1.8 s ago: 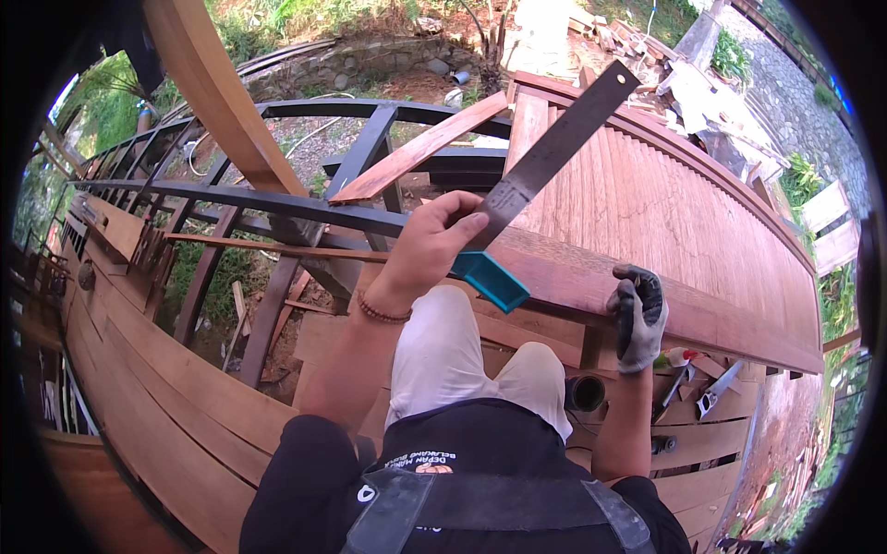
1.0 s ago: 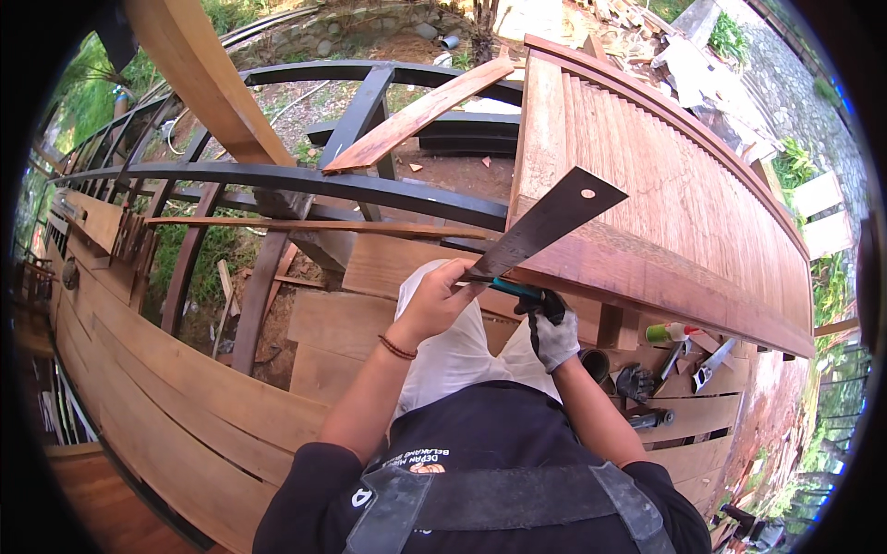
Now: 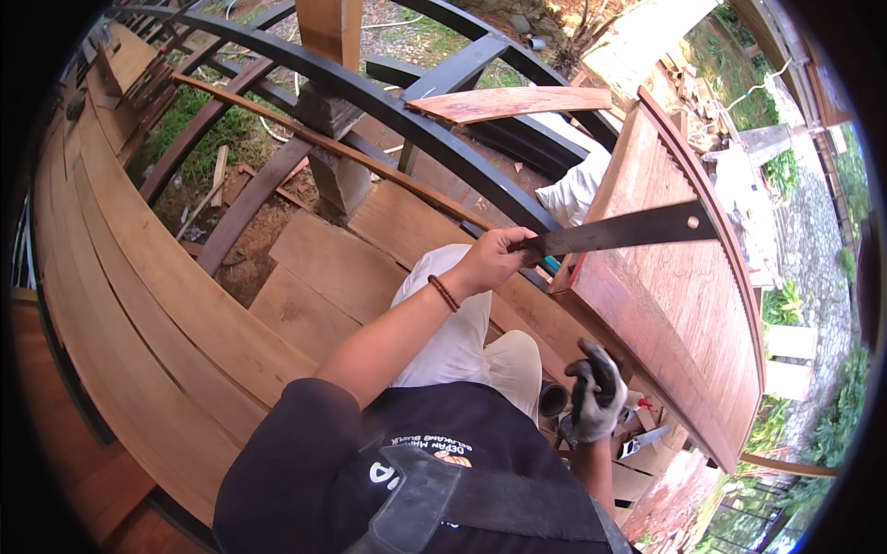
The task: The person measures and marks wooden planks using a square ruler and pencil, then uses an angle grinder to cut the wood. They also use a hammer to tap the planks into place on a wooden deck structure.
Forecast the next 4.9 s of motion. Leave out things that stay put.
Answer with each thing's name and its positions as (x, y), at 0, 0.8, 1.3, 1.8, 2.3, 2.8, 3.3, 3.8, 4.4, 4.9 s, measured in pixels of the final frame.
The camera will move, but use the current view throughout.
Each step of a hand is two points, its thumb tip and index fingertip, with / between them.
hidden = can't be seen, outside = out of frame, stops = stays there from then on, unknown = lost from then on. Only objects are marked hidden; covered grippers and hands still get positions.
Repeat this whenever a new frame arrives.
try square with teal handle: (610, 233) (643, 255) (633, 234) (633, 244) (615, 243) (622, 230) (597, 212) (584, 201) (590, 203) (592, 207)
pencil: hidden hidden hidden hidden hidden hidden hidden (632, 290) (645, 260) (618, 268)
left hand: (537, 254)/(547, 247) (556, 259)/(565, 255) (556, 254)/(564, 253) (557, 257)/(562, 253) (554, 254)/(557, 250) (553, 255)/(557, 252) (546, 248)/(550, 244) stops
right hand: (589, 370)/(589, 346) (653, 314)/(656, 299) (648, 315)/(654, 299) (646, 316)/(652, 298) (652, 328)/(660, 295) (653, 323)/(659, 291) (677, 318)/(675, 299) (627, 279)/(626, 252) (636, 275)/(644, 241) (619, 267)/(614, 253)

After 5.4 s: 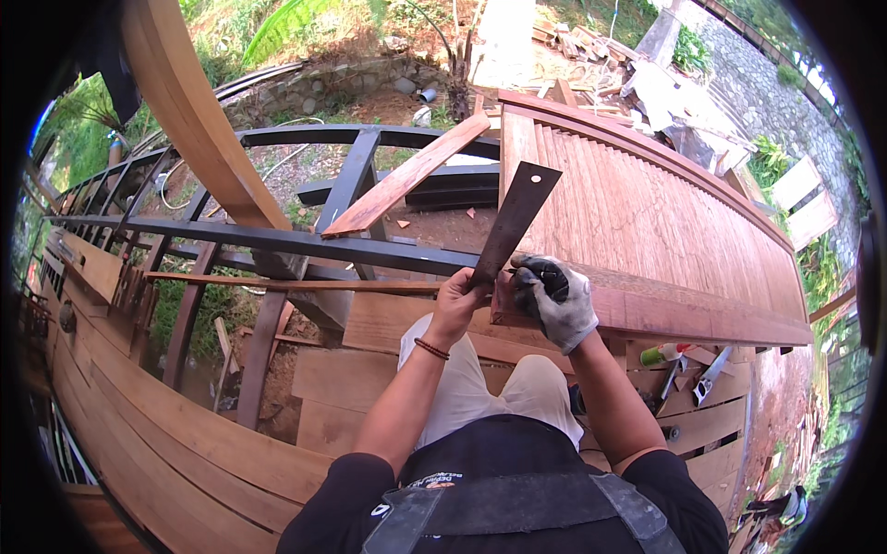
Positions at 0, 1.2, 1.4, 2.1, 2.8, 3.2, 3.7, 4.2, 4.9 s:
try square with teal handle: (510, 229) (486, 229) (400, 246) (524, 283) (517, 272) (518, 270) stops
pencil: (518, 271) (559, 313) (568, 323) (576, 320) (582, 318) (580, 306) (577, 307) (607, 284) (567, 291)
left hand: (486, 285)/(489, 280) (464, 292)/(467, 284) (409, 326)/(412, 318) (527, 348)/(524, 336) (530, 337)/(531, 330) (530, 322)/(540, 338) (526, 322)/(537, 337) (533, 324)/(536, 331) (535, 321)/(541, 334)
right hand: (533, 278)/(520, 264) (564, 289)/(559, 266) (534, 370)/(551, 333) (554, 375)/(559, 333) (556, 365)/(564, 325) (555, 358)/(563, 320) (552, 359)/(562, 320) (576, 354)/(585, 290) (566, 292)/(547, 265)

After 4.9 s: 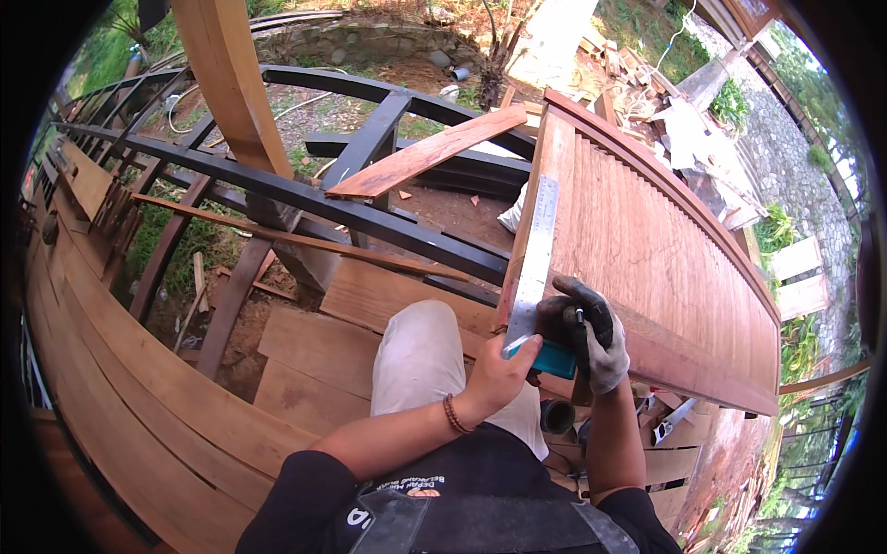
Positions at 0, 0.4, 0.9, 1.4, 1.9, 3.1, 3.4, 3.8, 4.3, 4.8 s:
pencil: (578, 317) (577, 312) (578, 316) (551, 282) (537, 283) (573, 318) (567, 322) stops
right hand: (576, 318)/(564, 285) (573, 310)/(559, 281) (575, 308)/(568, 276) (561, 286)/(545, 270) (547, 279)/(533, 273) (573, 325)/(571, 298) (562, 350)/(567, 328) (559, 353)/(562, 335) stops

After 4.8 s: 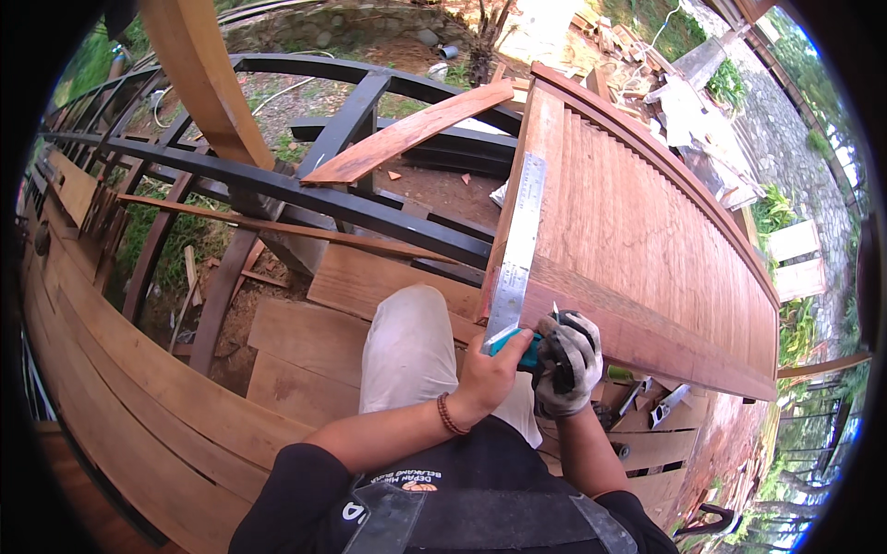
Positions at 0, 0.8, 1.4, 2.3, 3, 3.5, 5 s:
try square with teal handle: (517, 266) (517, 266) (502, 251) (505, 268) (497, 253) (671, 472) hidden
pencil: (557, 314) (548, 304) (522, 266) (504, 311) (529, 323) hidden hidden
reddish wooden plank: hidden hidden hidden hidden (574, 377) (574, 377) (455, 320)
left hand: (524, 335)/(529, 338) (526, 331)/(530, 339) (532, 329)/(534, 338) (528, 333)/(538, 324) (494, 353)/(503, 336) (614, 364)/(629, 331) (411, 387)/(405, 375)
right hand: (547, 346)/(552, 333) (572, 321)/(563, 297) (538, 264)/(524, 254) (520, 299)/(508, 290) (491, 398)/(528, 347) (607, 449)/(618, 454) (461, 325)/(467, 299)

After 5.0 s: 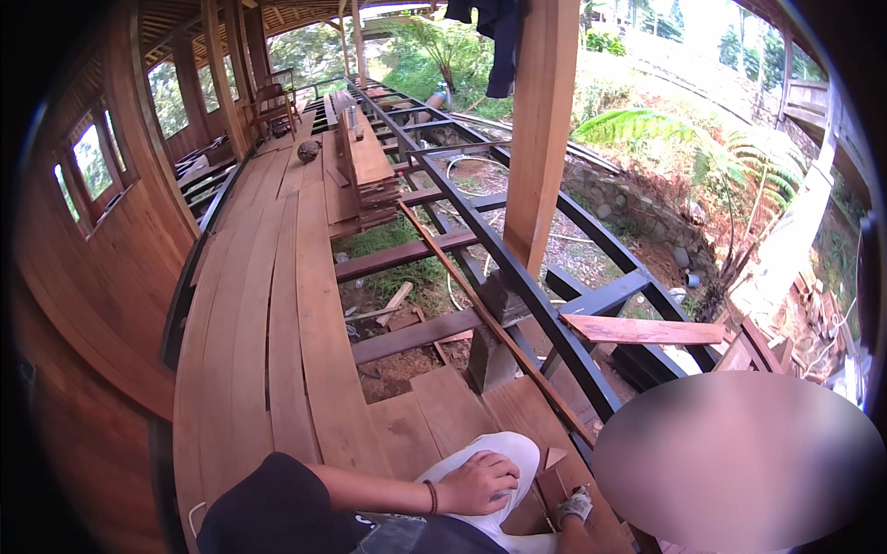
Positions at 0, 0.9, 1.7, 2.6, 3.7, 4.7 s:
pencil: hidden (552, 435) hidden hidden hidden (740, 412)
reddish wooden plank: (557, 496) (566, 488) (739, 455) (715, 433) (695, 417) (695, 416)
left hand: (505, 499)/(510, 487) (488, 478)/(498, 463) (590, 484)/(593, 471) (618, 445)/(630, 433) (610, 483)/(626, 457) (604, 485)/(621, 468)
right hand: (554, 505)/(577, 490) (537, 453)/(541, 444) (783, 457)/(799, 442) (739, 407)/(746, 412) (721, 404)/(729, 406) (717, 405)/(727, 408)

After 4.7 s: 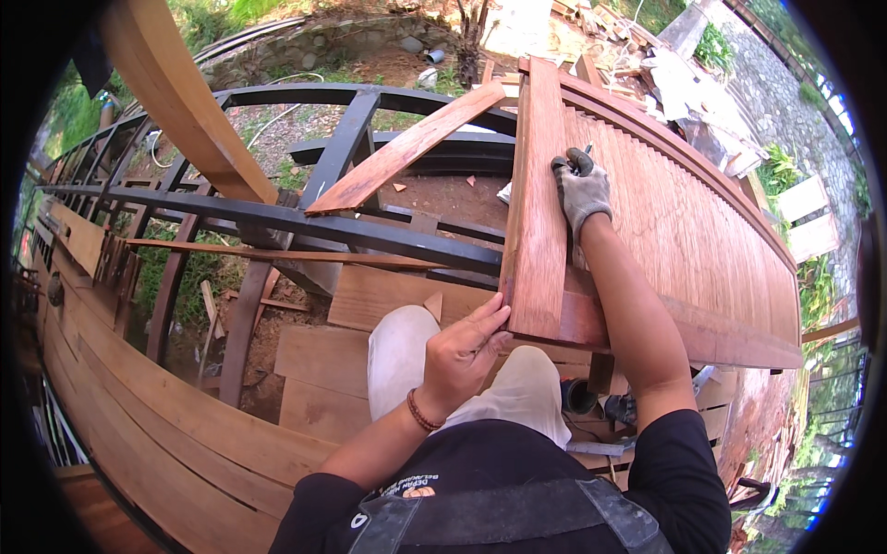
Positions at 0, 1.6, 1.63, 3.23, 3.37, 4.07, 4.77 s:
try square with teal handle: (593, 447) (593, 447) (593, 447) (617, 206) (590, 209) (569, 217) (565, 222)
pencil: (586, 152) hidden hidden (619, 244) (602, 245) (588, 238) (579, 214)
reddish wooden plank: (541, 197) (503, 175) (513, 181) (531, 201) (533, 202) (532, 194) (530, 193)
left hand: (504, 334)/(505, 308) (440, 307)/(440, 282) (439, 308)/(438, 281) (523, 213)/(507, 200) stops
right hand: (555, 160)/(568, 155) (731, 402)/(743, 394) (720, 429)/(730, 423) (619, 277)/(619, 265) (593, 271)/(591, 266) (581, 275)/(580, 264) (577, 214)/(580, 209)

